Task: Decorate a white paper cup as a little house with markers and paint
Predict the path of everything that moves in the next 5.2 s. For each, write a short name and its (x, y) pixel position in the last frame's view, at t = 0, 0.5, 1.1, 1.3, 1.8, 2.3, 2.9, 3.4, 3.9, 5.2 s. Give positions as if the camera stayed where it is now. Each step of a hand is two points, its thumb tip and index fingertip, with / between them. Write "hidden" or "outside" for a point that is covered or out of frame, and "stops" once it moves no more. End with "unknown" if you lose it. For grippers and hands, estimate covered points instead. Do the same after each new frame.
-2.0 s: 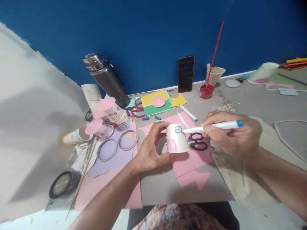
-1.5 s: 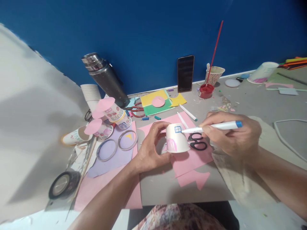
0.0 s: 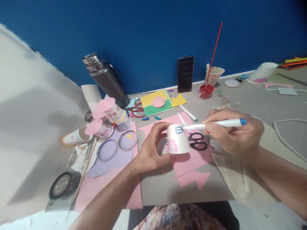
white paper cup with drawn door and windows: (178, 139) (178, 139) (179, 140) (179, 139) (179, 139) (178, 136) (179, 131) (191, 132) (191, 164) (170, 131)
white marker with blue end: (215, 125) (213, 127) (214, 128) (213, 126) (213, 128) (212, 114) (205, 116) (198, 115) (199, 134) (211, 134)
left hand: (173, 156)/(173, 128) (175, 156)/(175, 129) (175, 156)/(175, 129) (175, 156)/(174, 128) (175, 156)/(175, 129) (175, 155)/(172, 123) (178, 151)/(166, 124) (173, 153)/(167, 121) (181, 185)/(197, 139) (172, 144)/(162, 122)
right hand: (206, 123)/(204, 127) (204, 126)/(203, 133) (204, 126)/(203, 133) (204, 125)/(203, 131) (204, 127)/(204, 134) (203, 120)/(198, 112) (195, 122)/(196, 118) (190, 135)/(190, 125) (190, 145)/(184, 140) (198, 137)/(196, 137)

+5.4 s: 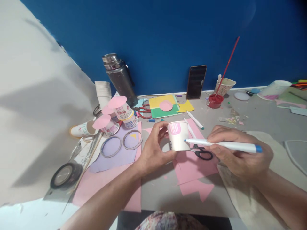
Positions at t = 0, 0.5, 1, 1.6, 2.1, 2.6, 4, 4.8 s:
white marker with blue end: (224, 145) (223, 144) (223, 147) (224, 143) (227, 142) (230, 142) (231, 143) (230, 145)
right hand: (208, 146)/(209, 145) (207, 146)/(207, 145) (210, 145)/(207, 148) (209, 144)/(210, 145) (212, 142)/(213, 144) (214, 143)/(214, 145) stops

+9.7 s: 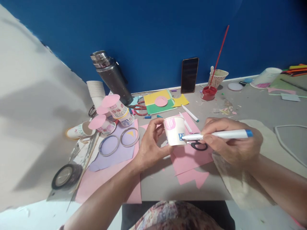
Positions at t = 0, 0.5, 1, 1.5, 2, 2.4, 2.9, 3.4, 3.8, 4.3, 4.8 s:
white paper cup with drawn door and windows: (175, 131) (174, 130) (174, 130) (174, 129) (176, 132) (171, 150) (167, 150) (176, 159) (179, 135) (178, 132) (166, 123)
white marker with blue end: (218, 135) (222, 130) (221, 131) (220, 132) (223, 120) (203, 127) (200, 143) (187, 140) (192, 123) (209, 110) (196, 117)
left hand: (177, 146)/(166, 124) (176, 146)/(166, 123) (177, 145)/(166, 124) (177, 145)/(166, 124) (178, 148)/(169, 124) (159, 133)/(180, 137) (159, 125)/(180, 140) (176, 128)/(186, 143) (175, 155)/(172, 119) (177, 147)/(171, 122) (171, 135)/(160, 117)
right hand: (202, 136)/(202, 139) (208, 129)/(207, 133) unknown

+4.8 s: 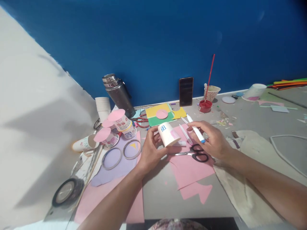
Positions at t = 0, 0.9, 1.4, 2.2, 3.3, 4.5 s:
white paper cup with drawn door and windows: (168, 135) (159, 131) (161, 132) (166, 135) (153, 163) (160, 170)
white marker with blue end: (196, 129) (188, 134) (184, 139) (179, 137) (198, 134) (200, 156)
left hand: (173, 146)/(162, 129) (163, 138)/(153, 126) (166, 140)/(155, 125) (168, 144)/(161, 126) (141, 136)/(164, 155) (148, 145)/(172, 164)
right hand: (193, 133)/(187, 127) (198, 142)/(180, 135) (194, 143)/(180, 139) (180, 140)/(180, 135) (195, 140)/(190, 134) (194, 162)/(187, 162)

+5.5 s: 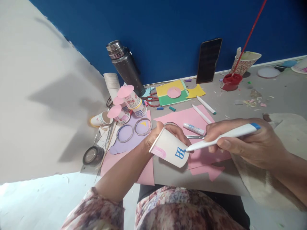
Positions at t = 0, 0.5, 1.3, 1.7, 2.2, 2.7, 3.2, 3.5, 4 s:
white paper cup with drawn door and windows: (170, 148) (170, 149) (171, 149) (171, 149) (172, 149) (172, 137) (177, 128) (177, 114) (170, 109)
white marker with blue end: (223, 137) (223, 138) (223, 138) (221, 138) (226, 131) (204, 114) (196, 119) stops
left hand: (158, 123)/(181, 144) (159, 115)/(181, 143) (159, 124)/(183, 145) (160, 123)/(184, 146) (160, 124)/(183, 144) (161, 111)/(184, 131) (166, 115)/(180, 113) (178, 122)/(169, 99) (167, 119)/(165, 100)
right hand: (214, 142)/(205, 142) (213, 143)/(206, 143) (211, 141)/(204, 142) (213, 142)/(204, 145) (216, 137)/(208, 134) (199, 119)/(194, 112) (197, 121)/(192, 117) (214, 104)/(210, 108) (203, 114)/(201, 118)

